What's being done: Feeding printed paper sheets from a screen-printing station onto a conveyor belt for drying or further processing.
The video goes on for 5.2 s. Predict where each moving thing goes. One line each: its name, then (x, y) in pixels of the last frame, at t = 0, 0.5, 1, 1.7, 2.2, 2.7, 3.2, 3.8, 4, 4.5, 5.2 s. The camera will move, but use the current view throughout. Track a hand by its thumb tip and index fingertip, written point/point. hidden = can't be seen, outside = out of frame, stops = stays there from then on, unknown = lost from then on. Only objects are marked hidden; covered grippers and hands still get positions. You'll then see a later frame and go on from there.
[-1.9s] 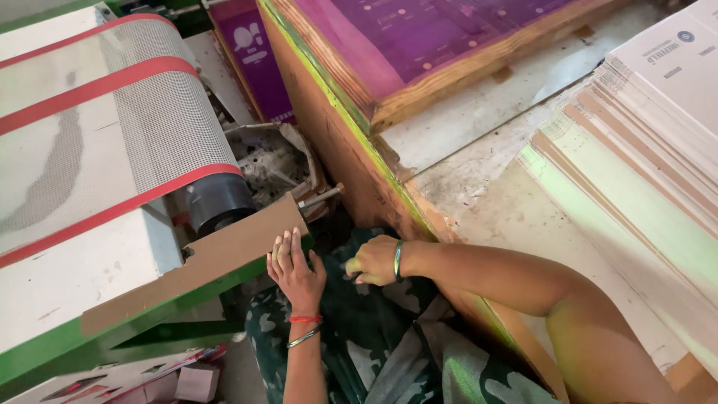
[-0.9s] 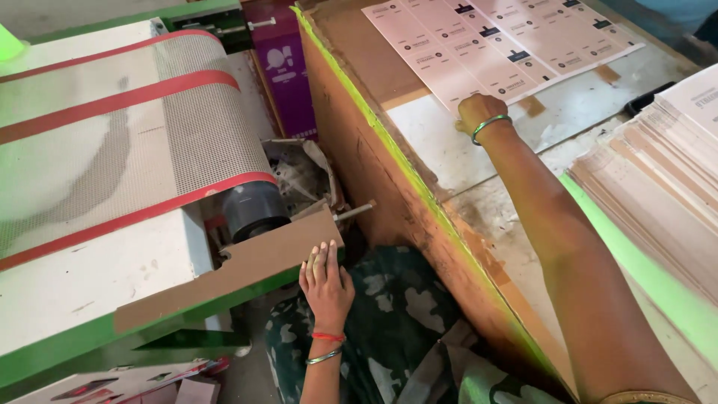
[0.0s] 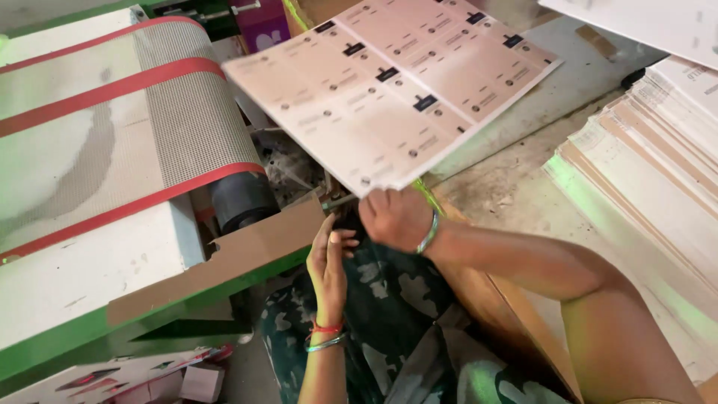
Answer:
printed paper sheet: (393, 79) (343, 154) (254, 154) (31, 186) (31, 186) (31, 186) hidden hidden hidden hidden hidden
printed paper sheet: (656, 20) (656, 20) (656, 20) (656, 20) (656, 20) hidden hidden hidden hidden hidden (497, 37)
left hand: (338, 237)/(332, 219) (267, 285)/(269, 257) (194, 357)/(214, 297) (196, 355)/(197, 319) (319, 271)/(301, 253) (319, 256)/(305, 238) (321, 256)/(308, 236) (319, 257)/(307, 237) (320, 257)/(308, 238) (320, 260)/(309, 240) (319, 264)/(311, 241)
right hand: (370, 208)/(376, 201) (426, 213)/(419, 218) (344, 185)/(344, 155) (231, 230)/(229, 230) (381, 323)/(380, 319) (368, 322)/(369, 316) (369, 320)/(369, 311) (368, 318)/(368, 309) (368, 317)/(368, 309) (366, 313)/(365, 303) (444, 127)/(457, 117)

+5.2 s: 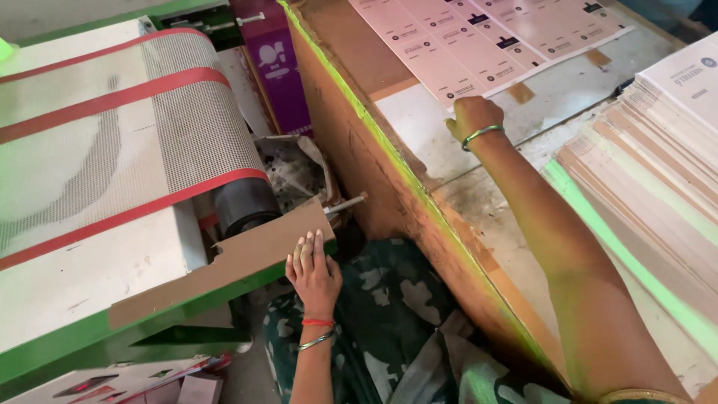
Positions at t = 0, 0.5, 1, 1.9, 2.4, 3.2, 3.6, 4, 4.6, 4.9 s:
printed paper sheet: (494, 34) (479, 21) (399, 36) (298, 187) (210, 124) (60, 198) (60, 198) (60, 198) hidden hidden
left hand: (324, 257)/(317, 234) (322, 259)/(316, 234) (344, 249)/(325, 230) (286, 290)/(279, 259) (201, 343)/(210, 292) (300, 286)/(288, 267) (350, 264)/(330, 245) (332, 267)/(317, 248) stops
right hand: (445, 127)/(458, 118) (450, 83)/(454, 80) (408, 115)/(412, 115) (437, 182)/(432, 182) (292, 156)/(305, 127) (381, 273)/(377, 265) (399, 329)/(390, 318) (382, 333)/(385, 322) stops

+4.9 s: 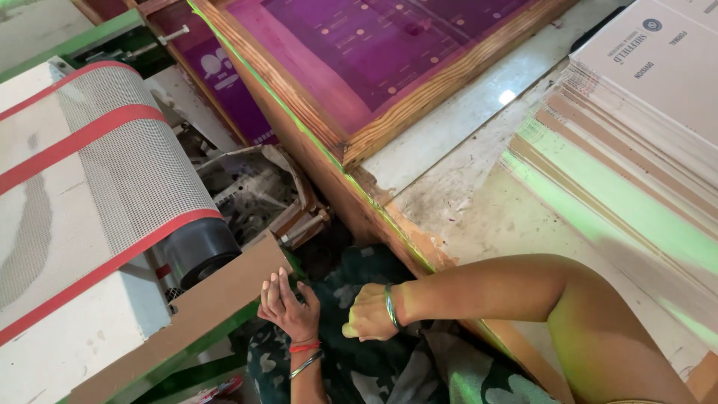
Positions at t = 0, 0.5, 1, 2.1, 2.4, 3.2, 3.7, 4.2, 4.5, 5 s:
printed paper sheet: (378, 32) (378, 32) (378, 32) (263, 137) (244, 206) (145, 194) (31, 186) outside stops
left hand: (296, 283)/(281, 271) (293, 286)/(280, 272) (294, 289)/(283, 270) (302, 272)/(287, 250) (296, 296)/(294, 276) outside/(192, 333) outside/(154, 357) (158, 389)/(165, 340) (193, 355)/(188, 327) (292, 277)/(259, 264)
right hand: (363, 342)/(364, 330) (354, 325)/(351, 315) (391, 153)/(401, 144) (322, 224)/(331, 223) (329, 333)/(338, 313) (287, 187)/(285, 165) (143, 189)/(153, 162) (82, 247)/(107, 257) (220, 309)/(231, 303) (348, 333)/(349, 317)

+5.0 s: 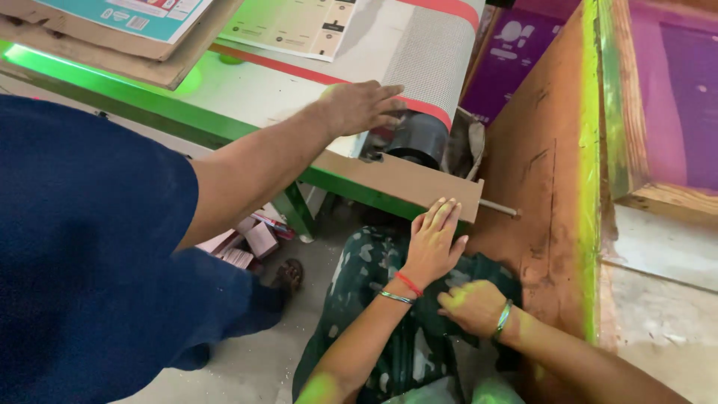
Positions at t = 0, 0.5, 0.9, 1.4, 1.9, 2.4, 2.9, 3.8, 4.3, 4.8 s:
right hand: (442, 316)/(453, 308) (439, 322)/(446, 312) (440, 316)/(439, 303) (447, 306)/(445, 292) (447, 305)/(443, 290) (446, 314)/(444, 302) (444, 315)/(446, 305) stops

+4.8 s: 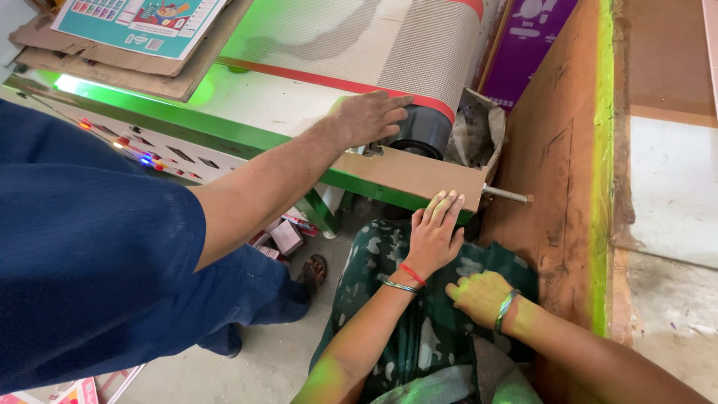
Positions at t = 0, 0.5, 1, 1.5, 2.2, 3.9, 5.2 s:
left hand: (460, 230)/(461, 197) (460, 230)/(460, 197) (459, 230)/(460, 197) (460, 231)/(460, 198) (463, 231)/(462, 198) (463, 227)/(465, 192) (466, 217)/(468, 184)
right hand: (455, 307)/(458, 296) (456, 307)/(458, 296) (456, 307)/(459, 296) (457, 307)/(459, 296) (462, 306)/(460, 294) (469, 291)/(461, 276) (451, 266)/(443, 253)

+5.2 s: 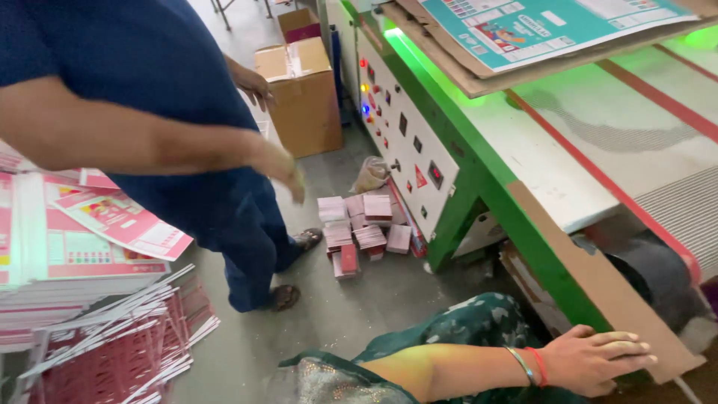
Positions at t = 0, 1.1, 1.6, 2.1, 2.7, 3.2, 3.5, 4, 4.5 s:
left hand: (612, 384)/(651, 361) (592, 377)/(633, 340) (586, 371)/(628, 343) (631, 395)/(688, 386) (624, 390)/outside outside outside outside outside/(715, 396)
right hand: outside/(542, 387) (589, 402)/outside outside outside outside outside outside outside outside

